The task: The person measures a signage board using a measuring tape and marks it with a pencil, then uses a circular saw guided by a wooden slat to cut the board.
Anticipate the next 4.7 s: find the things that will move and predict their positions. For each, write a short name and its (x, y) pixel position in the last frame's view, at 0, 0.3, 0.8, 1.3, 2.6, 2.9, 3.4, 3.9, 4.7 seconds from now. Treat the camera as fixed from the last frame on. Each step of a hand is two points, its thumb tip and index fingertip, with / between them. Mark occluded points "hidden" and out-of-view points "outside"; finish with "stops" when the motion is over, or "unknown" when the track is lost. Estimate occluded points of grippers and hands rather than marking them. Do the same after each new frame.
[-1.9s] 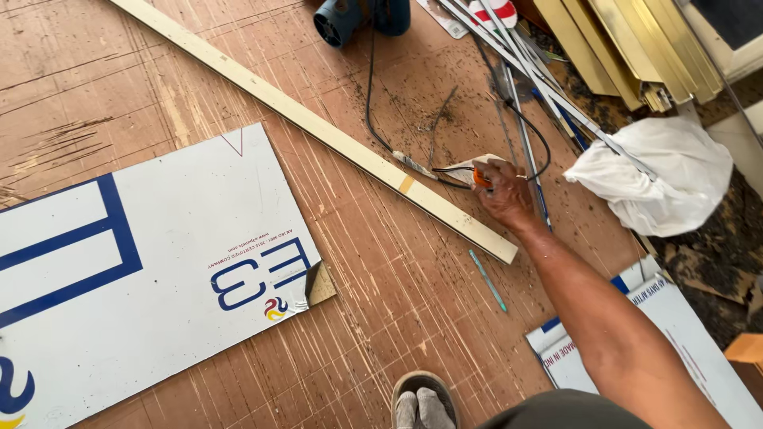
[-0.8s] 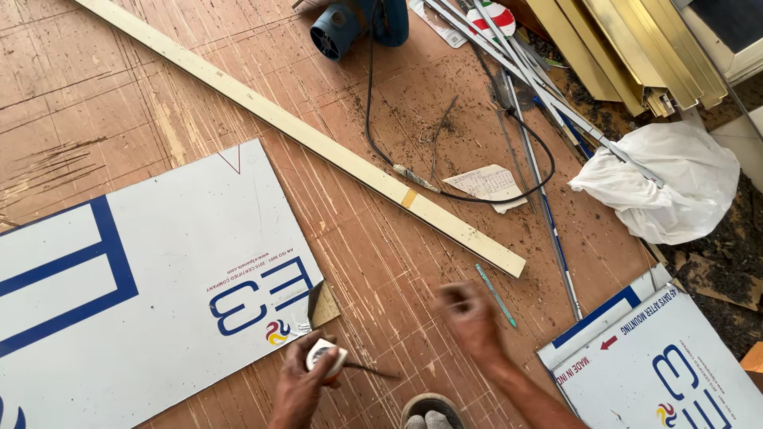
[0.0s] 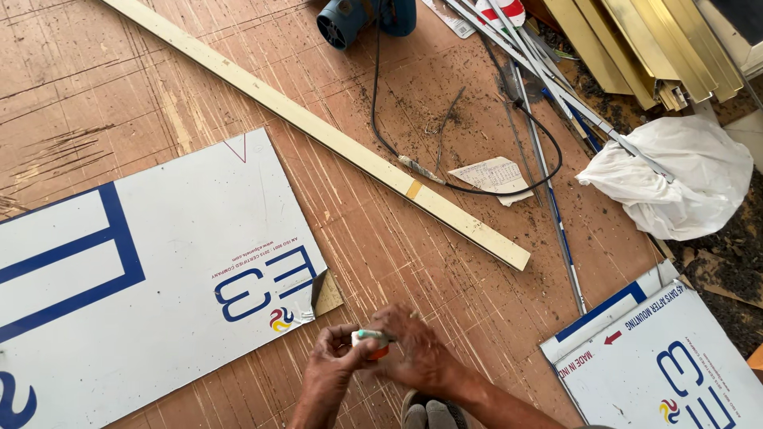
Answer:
orange and white measuring tape: (372, 346) (377, 335) (374, 345) (384, 314) (365, 290) (346, 297) (341, 302) (350, 310) (348, 315)
teal pencil: (372, 335) (378, 338) (378, 352) (395, 322) (382, 290) (366, 293) (358, 296) (359, 312) (352, 323)
left hand: (373, 342)/(356, 332) (365, 339)/(358, 327) (324, 339)/(322, 342) outside outside outside outside outside outside
right hand: (367, 366)/(371, 327) (365, 354)/(369, 323) (366, 358)/(370, 341) (392, 327)/(382, 318) (380, 303)/(357, 295) (374, 304)/(357, 303) (364, 302)/(344, 296) (358, 321)/(344, 319) (352, 329)/(344, 320)

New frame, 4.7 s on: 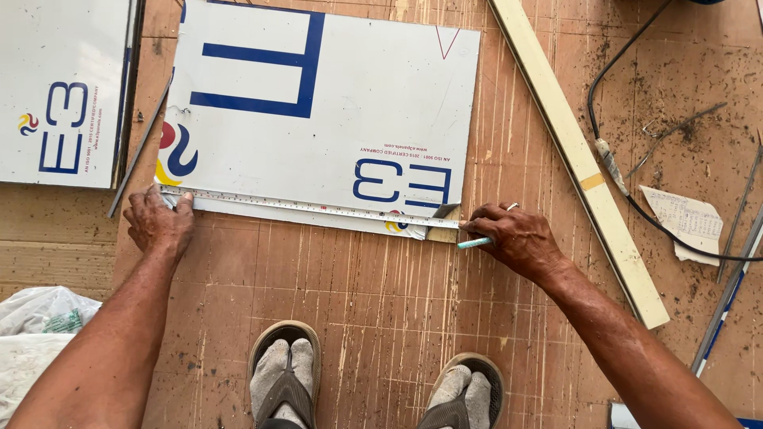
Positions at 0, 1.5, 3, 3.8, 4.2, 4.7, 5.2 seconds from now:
orange and white measuring tape: (472, 226) (473, 234) (449, 208) (450, 225) (451, 229) (458, 227) (458, 229)
teal pencil: (478, 242) (475, 249) (458, 218) (454, 241) (452, 239) (506, 197) (532, 207)
left hand: (190, 200)/(152, 188) (405, 273)/(400, 241) (433, 294)/(434, 247) (434, 274)/(432, 234) (438, 288)/(437, 240) (440, 287)/(440, 237) (439, 289)/(437, 244)
right hand: (472, 246)/(469, 231) (467, 252)/(474, 240) (451, 226)/(451, 213) (447, 245)/(449, 227) (446, 246)/(451, 227) (486, 214)/(491, 188) (538, 191)/(532, 194)

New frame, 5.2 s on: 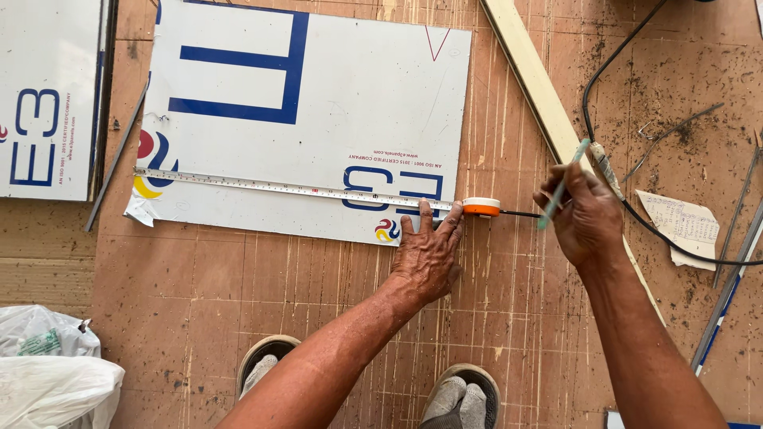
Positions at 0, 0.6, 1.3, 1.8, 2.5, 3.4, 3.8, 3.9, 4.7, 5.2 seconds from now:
orange and white measuring tape: (480, 207) (468, 209) (464, 210) (462, 210) (462, 209) (460, 209) (462, 209) (462, 210) (468, 189) (480, 90)
teal pencil: (563, 184) (481, 194) (477, 200) (475, 200) (475, 199) (475, 200) (479, 195) (478, 192) (481, 194) (496, 92)
left hand: (461, 269)/(459, 223) (458, 265)/(457, 218) (457, 266)/(453, 222) (456, 266)/(451, 222) (453, 263)/(451, 220) (453, 262)/(451, 221) (454, 261)/(454, 226) (453, 261)/(454, 226) (457, 253)/(454, 202) (436, 243)/(434, 200)
right hand: (571, 167)/(562, 169) (459, 190)/(456, 190) (455, 199)/(456, 198) (455, 201)/(452, 202) (457, 199)/(451, 202) (459, 197)/(453, 203) (459, 193)/(456, 190) (459, 189)/(456, 187) (485, 199)/(463, 187) (482, 107)/(469, 94)

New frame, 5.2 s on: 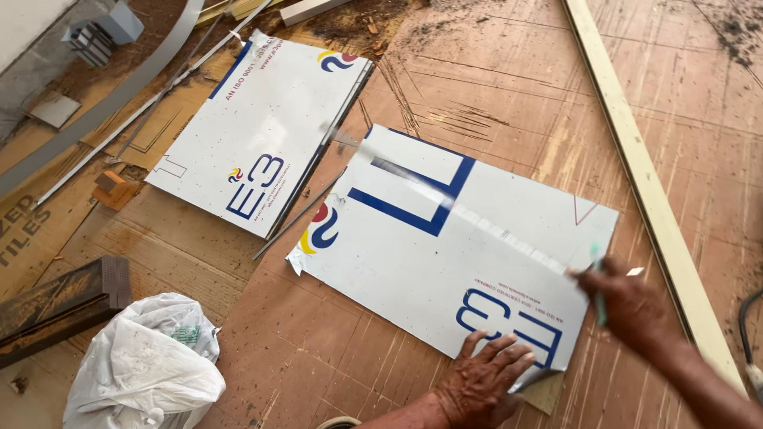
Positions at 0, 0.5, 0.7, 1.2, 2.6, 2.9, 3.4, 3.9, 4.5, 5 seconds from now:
orange and white measuring tape: (584, 278) (611, 227) (617, 223) (618, 231) (607, 230) (607, 231) (606, 232) (606, 232) (620, 235) (624, 241)
teal pencil: (598, 284) (628, 227) (632, 225) (628, 232) (632, 218) (631, 217) (632, 218) (630, 218) (637, 227) (637, 245)
left hand: (520, 403)/(527, 357) (491, 383)/(493, 341) (505, 374)/(507, 333) (581, 271)/(581, 229) (604, 282)/(602, 234) stops
right hand: (585, 291)/(573, 278) (612, 236)/(608, 227) (622, 234)/(604, 223) (624, 234)/(615, 234) (609, 214)/(607, 215) (608, 215)/(608, 216) (608, 216)/(607, 217) (607, 215)/(606, 216) (615, 243)/(613, 226) (633, 250)/(618, 244)

